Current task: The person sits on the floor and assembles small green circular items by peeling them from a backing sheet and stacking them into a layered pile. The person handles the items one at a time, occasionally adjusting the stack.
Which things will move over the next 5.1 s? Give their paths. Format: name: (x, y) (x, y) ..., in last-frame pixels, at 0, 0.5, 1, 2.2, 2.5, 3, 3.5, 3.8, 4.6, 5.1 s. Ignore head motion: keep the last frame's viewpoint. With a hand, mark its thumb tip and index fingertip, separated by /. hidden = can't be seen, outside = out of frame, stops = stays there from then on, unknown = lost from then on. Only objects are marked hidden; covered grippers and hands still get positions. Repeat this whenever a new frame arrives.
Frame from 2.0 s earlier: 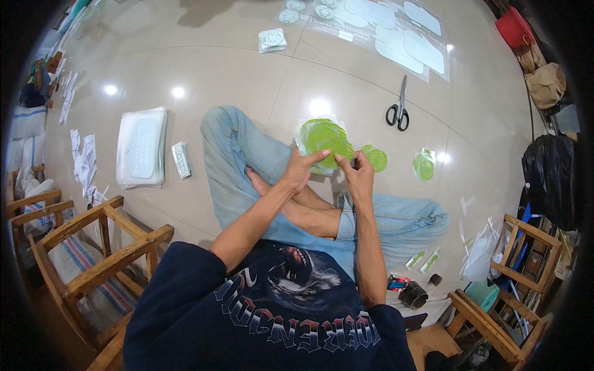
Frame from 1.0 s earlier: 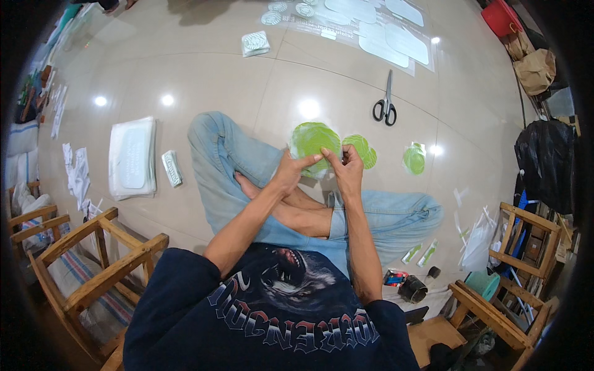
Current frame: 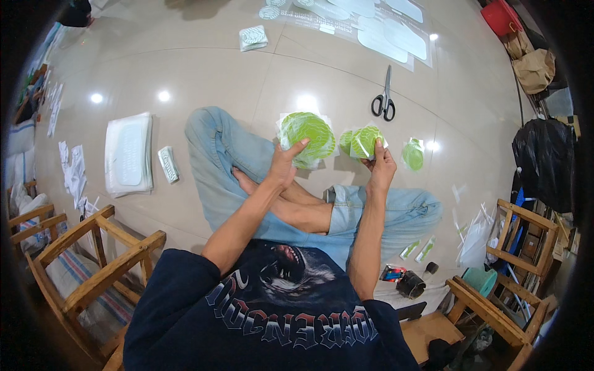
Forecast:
small stack of green stickers: (349, 143) (349, 143) (349, 143) (349, 143) (349, 143) (364, 142) (360, 142) (365, 140) (413, 150) (413, 150)
green round sticker: hidden (326, 144) (350, 141) hidden hidden hidden hidden hidden hidden hidden
right hand: (377, 142)/(373, 148) (334, 147)/(336, 148) (359, 142)/(353, 139) (379, 142)/(377, 142) (365, 143)/(388, 141) (347, 140)/(386, 143) (353, 148)/(378, 156) (354, 145)/(377, 150) (423, 150)/(441, 160) (337, 141)/(336, 139)

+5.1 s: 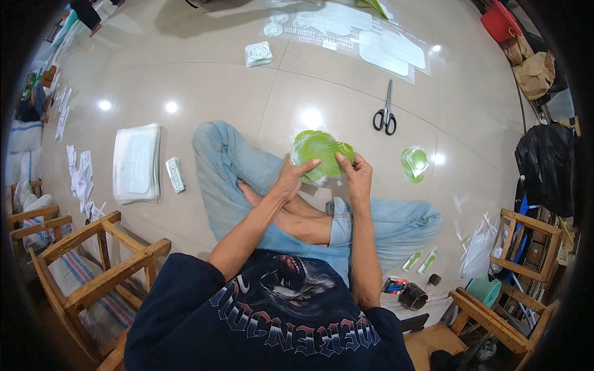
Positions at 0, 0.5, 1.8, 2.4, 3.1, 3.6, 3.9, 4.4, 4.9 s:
green round sticker: (342, 154) (361, 155) hidden hidden hidden hidden hidden hidden hidden
green round sticker: hidden hidden hidden hidden hidden (343, 153) (360, 152) hidden hidden
left hand: (320, 161)/(319, 146) (312, 154)/(309, 140) (313, 155)/(308, 138) (317, 157)/(314, 140) (315, 154)/(313, 140) (321, 161)/(319, 147) (318, 158)/(314, 141) (317, 158)/(315, 143) (311, 152)/(309, 138)
right hand: (339, 155)/(338, 153) (367, 155)/(368, 153) (369, 154)/(372, 149) (344, 153)/(341, 161) (370, 154)/(389, 152) (348, 155)/(347, 152) (366, 152)/(365, 147) (334, 157)/(336, 158) (371, 151)/(362, 153)

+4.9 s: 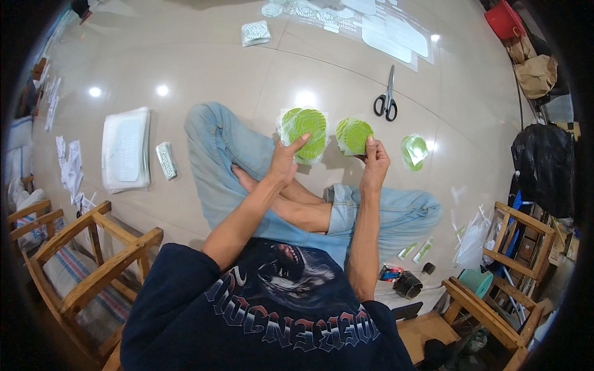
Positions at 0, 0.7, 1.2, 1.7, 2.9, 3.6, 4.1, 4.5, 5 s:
bundle of green round stickers: (303, 133) (309, 136) (301, 131) (304, 131) (303, 131) (301, 132) (315, 140) stops
small stack of green stickers: (359, 145) (359, 145) (359, 145) (344, 139) (346, 143) (415, 135) (415, 150) stops
left hand: (310, 137)/(307, 122) (310, 130)/(316, 125) (300, 130)/(302, 124) (302, 129)/(304, 123) (303, 130)/(304, 122) (301, 130)/(302, 122) (316, 140)/(316, 131) (319, 144)/(319, 132) (319, 143)/(317, 126)
right hand: (372, 138)/(362, 139) (354, 137)/(345, 140) (384, 141)/(376, 139) (344, 141)/(385, 140) (349, 149)/(362, 135) (413, 140)/(419, 131) (376, 138)/(375, 137) (346, 141)/(338, 143) (344, 140)/(344, 139)

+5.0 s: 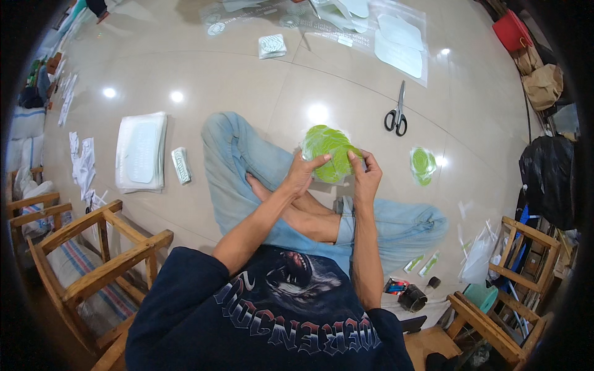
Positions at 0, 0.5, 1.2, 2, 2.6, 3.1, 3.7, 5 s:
green round sticker: (346, 158) (367, 152) hidden hidden hidden hidden hidden hidden
right hand: (354, 153)/(354, 152) (375, 155)/(378, 155) (361, 152)/(364, 152) (354, 155)/(363, 149) (361, 152)/(348, 155) (373, 156)/(394, 153) (363, 152)/(355, 156) (357, 155)/(352, 156)

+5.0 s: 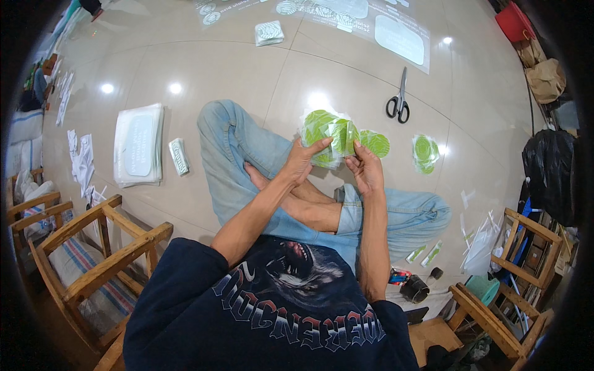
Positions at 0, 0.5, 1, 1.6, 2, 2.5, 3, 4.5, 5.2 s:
small stack of green stickers: (374, 144) (374, 144) (374, 144) (374, 144) (374, 144) (352, 141) (358, 143) (423, 151) (423, 151)
right hand: (358, 142)/(352, 143) (369, 141)/(365, 144) (370, 138)/(375, 134) (388, 138)/(378, 140) (369, 148)/(404, 144) (350, 151)/(378, 148) (351, 148)/(374, 143) (362, 141)/(363, 142) (378, 143)/(393, 139)

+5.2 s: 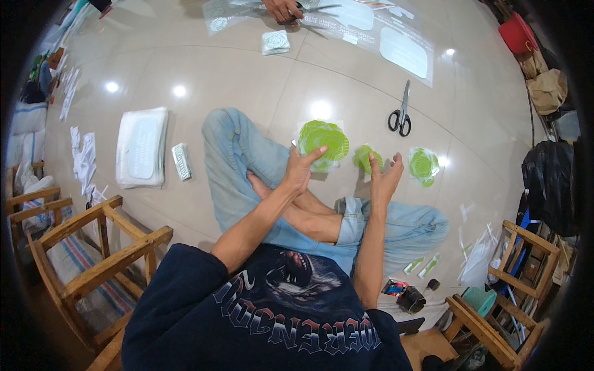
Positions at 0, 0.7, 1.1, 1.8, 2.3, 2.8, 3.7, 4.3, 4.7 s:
bundle of green round stickers: (322, 144) (329, 148) (327, 146) (327, 147) (329, 153) (323, 147) (323, 149) (321, 144) (332, 152)
green round sticker: hidden (340, 154) (348, 151) (360, 156) (352, 162) (362, 154) (378, 156) stops
green round sticker: hidden hidden hidden hidden hidden hidden (349, 163) (367, 155) (393, 169)
left hand: (327, 148)/(326, 136) (331, 154)/(331, 144) (326, 147)/(329, 138) (324, 147)/(327, 137) (330, 154)/(340, 147) (324, 146)/(326, 137) (332, 154)/(331, 141) (323, 146)/(325, 135) (331, 151)/(333, 143)
right hand: (380, 156)/(395, 152) (351, 155)/(356, 153) (361, 154)/(364, 148) (372, 156)/(371, 150) (363, 161)/(362, 153) (375, 157)/(375, 152) (371, 157)/(367, 157) (378, 157)/(379, 152) (353, 155)/(354, 159)

